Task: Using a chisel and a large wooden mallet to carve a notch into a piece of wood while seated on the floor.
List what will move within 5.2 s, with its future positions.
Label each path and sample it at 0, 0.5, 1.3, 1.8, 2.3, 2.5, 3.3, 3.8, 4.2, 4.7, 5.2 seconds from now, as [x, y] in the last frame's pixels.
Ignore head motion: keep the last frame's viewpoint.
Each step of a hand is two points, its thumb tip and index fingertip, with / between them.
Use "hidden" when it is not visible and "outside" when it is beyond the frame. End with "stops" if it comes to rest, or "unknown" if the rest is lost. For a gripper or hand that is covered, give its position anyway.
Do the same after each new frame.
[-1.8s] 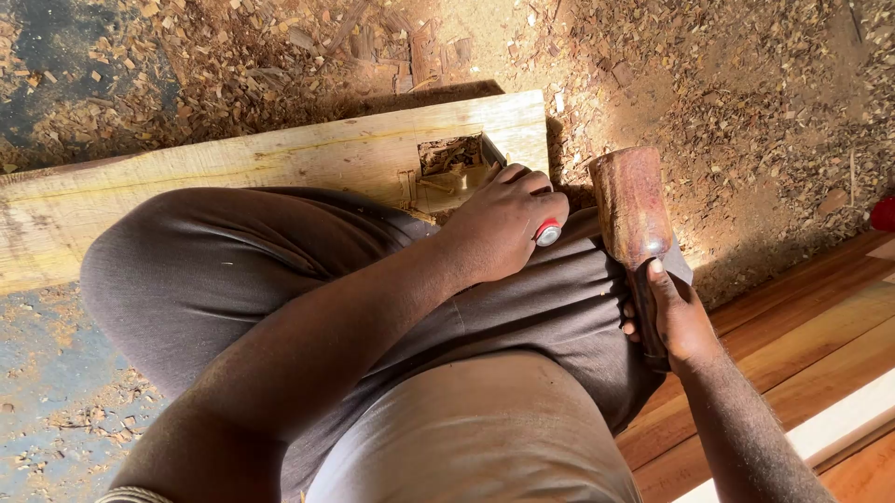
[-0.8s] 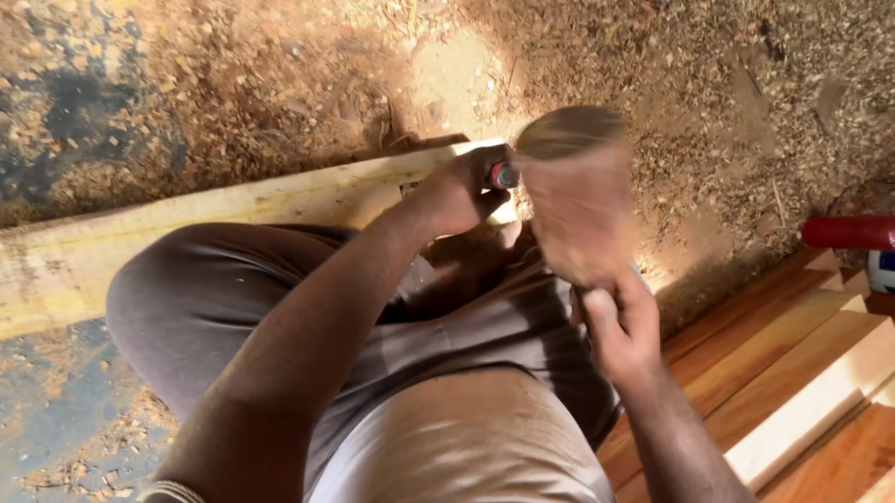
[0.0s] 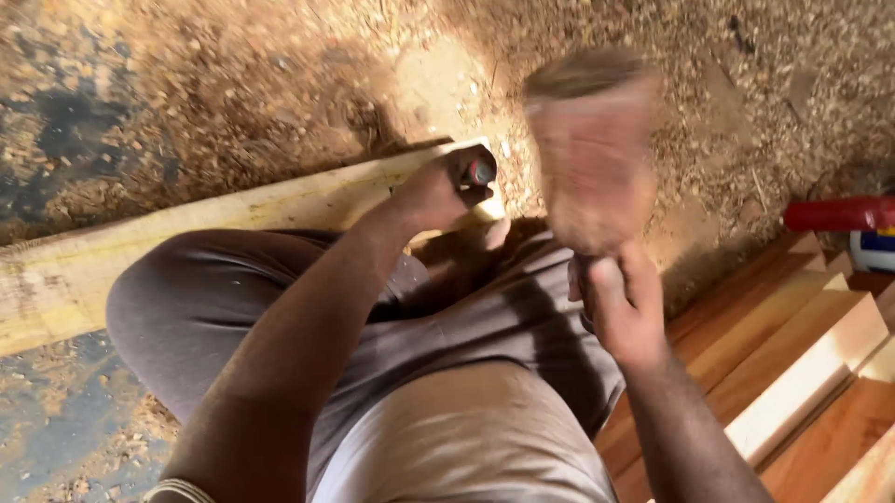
large wooden mallet: [596, 189] [581, 232] [576, 270] [585, 262] [589, 260] [591, 261] [591, 260] [608, 276] [541, 251] [537, 204] [567, 184]
chisel with red and black handle: [473, 172] [475, 183] [435, 141] [477, 208] [490, 218] [491, 216] [489, 216] [490, 217] [479, 205] [464, 189] [450, 183]
left hand: [490, 197]/[490, 176] [491, 207]/[496, 187] [468, 139]/[460, 116] [486, 219]/[496, 214] [500, 238]/[517, 233] [498, 234]/[516, 231] [502, 235]/[517, 232] [492, 235]/[499, 230] [513, 229]/[512, 212] [476, 207]/[488, 177] [457, 210]/[464, 193]
right hand: [605, 258]/[585, 251] [571, 286]/[552, 278] [595, 303]/[583, 305] [607, 287]/[587, 305] [611, 286]/[587, 305] [612, 284]/[589, 304] [612, 283]/[589, 303] [603, 325]/[603, 314] [555, 301]/[576, 267] [562, 277]/[567, 253] [581, 278]/[572, 268]

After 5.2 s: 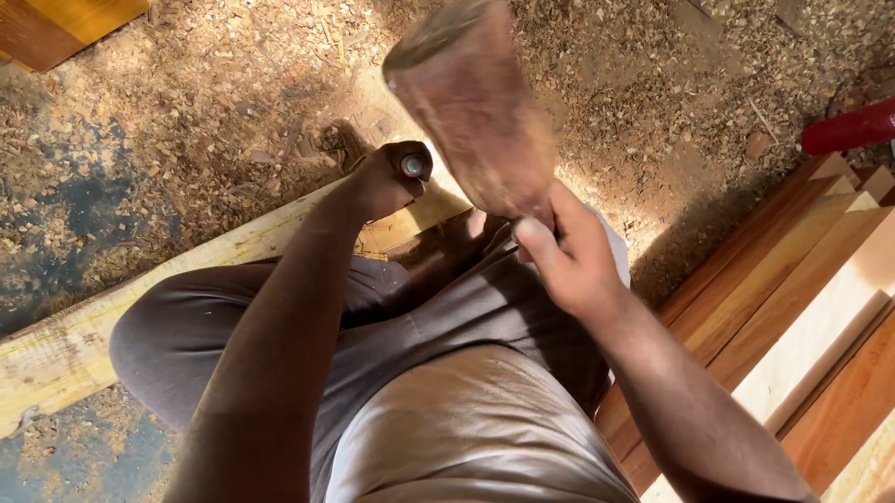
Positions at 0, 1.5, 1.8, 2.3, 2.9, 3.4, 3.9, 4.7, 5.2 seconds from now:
large wooden mallet: [485, 133] [532, 196] [557, 209] [562, 215] [561, 210] [558, 210] [413, 178] [428, 198] [549, 216]
chisel with red and black handle: [408, 168] [409, 182] [436, 220] [356, 170] [348, 172] [370, 172] [359, 186] [377, 194] [419, 209]
left hand: [422, 192]/[426, 174] [425, 188]/[432, 184] [450, 235]/[456, 224] [338, 149]/[330, 145] [371, 179]/[367, 166] [380, 188]/[387, 173] [386, 176]/[392, 153] [398, 192]/[399, 191] [426, 216]/[433, 206]
right hand: [521, 224]/[521, 218] [559, 236]/[548, 239] [574, 242]/[566, 253] [579, 238]/[570, 259] [577, 233]/[568, 263] [575, 256]/[569, 261] [469, 239]/[480, 224] [468, 233]/[473, 221] [552, 257]/[559, 262]

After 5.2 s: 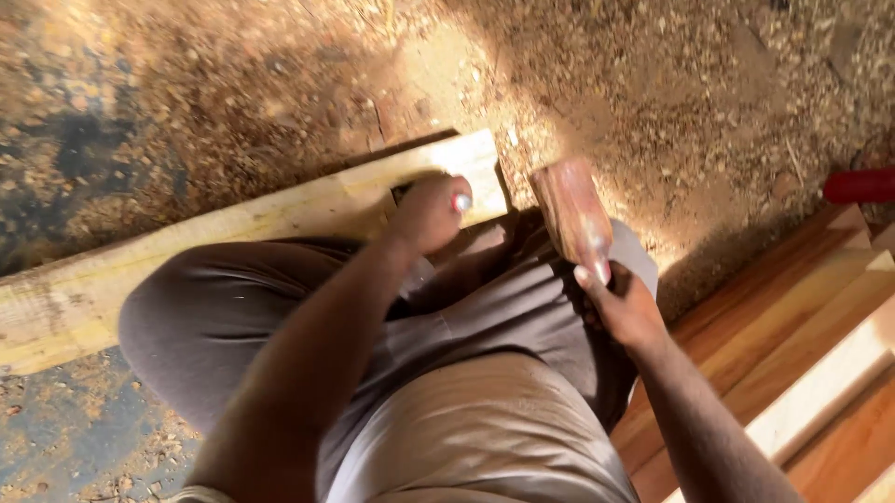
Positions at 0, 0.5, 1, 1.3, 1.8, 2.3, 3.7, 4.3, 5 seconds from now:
large wooden mallet: [580, 231] [579, 220] [576, 221] [527, 181] [713, 74] [539, 207] [579, 232] stops
chisel with red and black handle: [453, 203] [428, 146] [427, 162] [413, 154] [410, 156] [411, 165] [452, 224] [398, 182] [401, 179]
left hand: [459, 210]/[468, 202] [444, 159]/[443, 144] [431, 174]/[435, 163] [437, 172]/[435, 159] [436, 176]/[427, 163] [444, 179]/[442, 164] [462, 256]/[457, 233] [442, 193]/[421, 180] [424, 180]/[427, 160]
right hand: [578, 271]/[580, 277] [582, 261]/[583, 262] [583, 266]/[583, 266] [537, 257]/[539, 253] [696, 143]/[654, 144] [559, 257]/[563, 263] [586, 264]/[587, 281] stops

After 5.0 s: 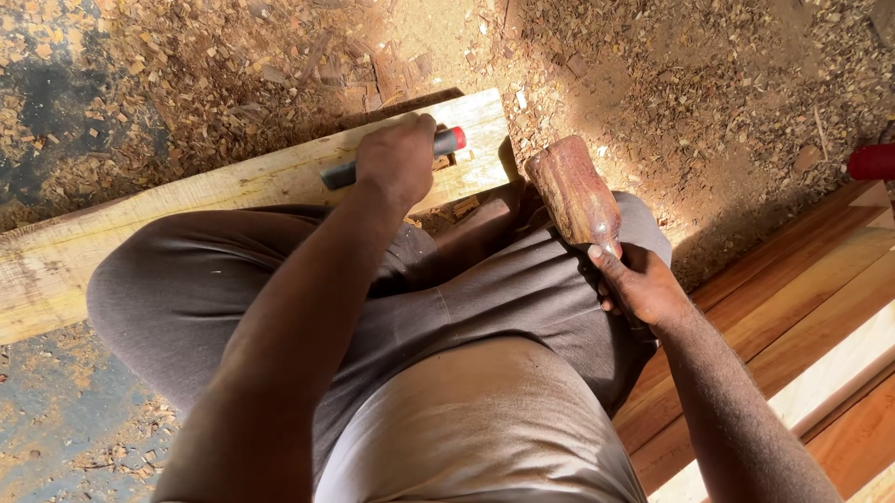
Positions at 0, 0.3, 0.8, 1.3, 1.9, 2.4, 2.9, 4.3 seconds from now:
large wooden mallet: [585, 214] [586, 210] [586, 209] [587, 210] [587, 210] [586, 206] [586, 209] [485, 71]
chisel with red and black handle: [394, 158] [385, 102] [389, 166] [416, 173] [401, 65] [415, 103] [411, 111] [400, 129]
left hand: [419, 160]/[422, 138] [424, 106]/[419, 57] [406, 177]/[409, 158] [446, 189]/[457, 169] [449, 63]/[427, 49] [451, 113]/[430, 93] [461, 116]/[425, 119] [437, 139]/[419, 123]
right hand: [591, 249]/[592, 269] [593, 247]/[596, 262] [595, 246]/[595, 260] [594, 245]/[599, 264] [595, 248]/[598, 260] [593, 248]/[596, 266] [594, 247]/[596, 261] [524, 166]/[523, 175]

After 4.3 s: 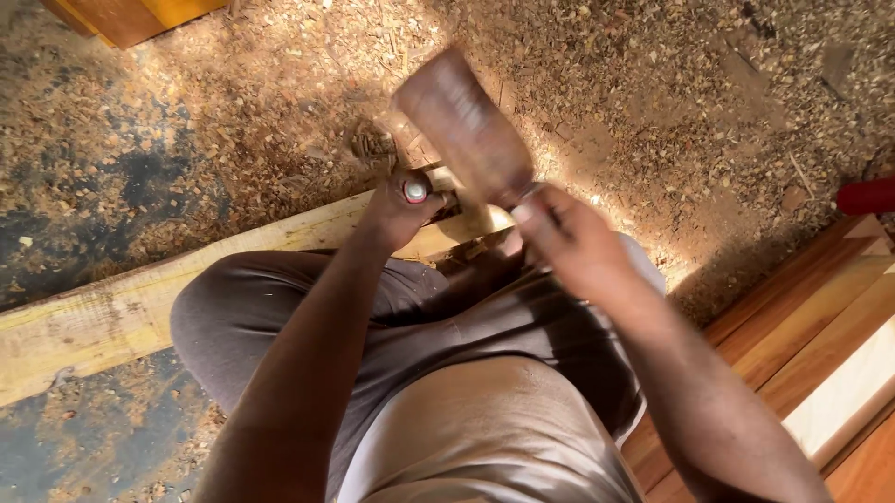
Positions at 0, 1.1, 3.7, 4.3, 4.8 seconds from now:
large wooden mallet: [478, 144] [732, 93] hidden [584, 235] [593, 235]
chisel with red and black handle: [415, 193] [410, 197] [347, 239] [394, 182] [360, 228]
left hand: [447, 199]/[431, 186] [443, 200]/[428, 197] [345, 264]/[338, 262] [419, 198]/[413, 175] [398, 221]/[410, 209]
right hand: [516, 214]/[519, 222] [627, 169]/[627, 152] unknown

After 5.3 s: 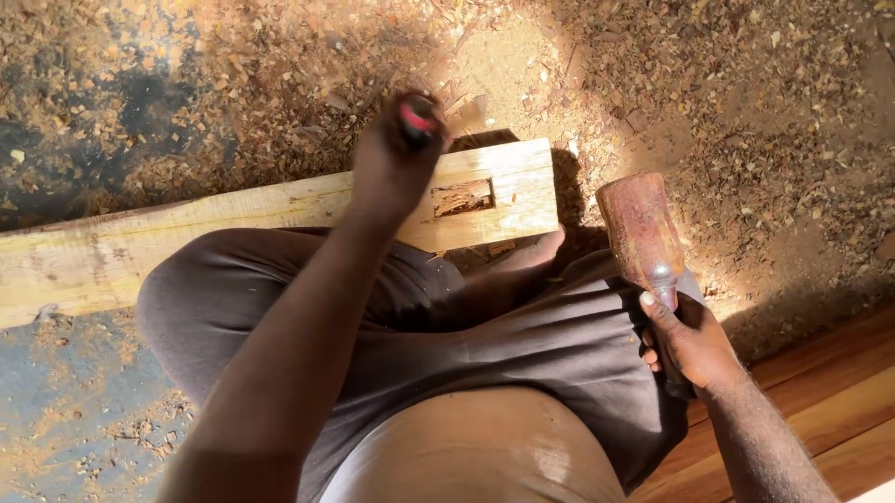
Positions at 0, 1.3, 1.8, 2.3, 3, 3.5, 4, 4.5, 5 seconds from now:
large wooden mallet: [650, 260] [492, 183] [683, 159] outside [632, 296] [651, 288] [654, 286] [661, 281] [663, 278]
chisel with red and black handle: [415, 126] [427, 178] [449, 174] [439, 175] [474, 192] [419, 231] [477, 198] [458, 174] [468, 181]
left hand: [444, 135]/[438, 114] [455, 194]/[453, 176] [472, 192]/[472, 178] [466, 190]/[465, 187] [505, 216]/[506, 190] [432, 245]/[432, 233] [468, 232]/[469, 205] [496, 180]/[478, 180] [508, 189]/[481, 186]
right hand: [645, 299]/[645, 314] [534, 240]/[536, 204] [558, 239]/[559, 233] [644, 297]/[631, 287] [623, 343]/[621, 349] [646, 329]/[638, 340] [650, 326]/[638, 342] [656, 325]/[645, 346] [656, 320]/[643, 338]

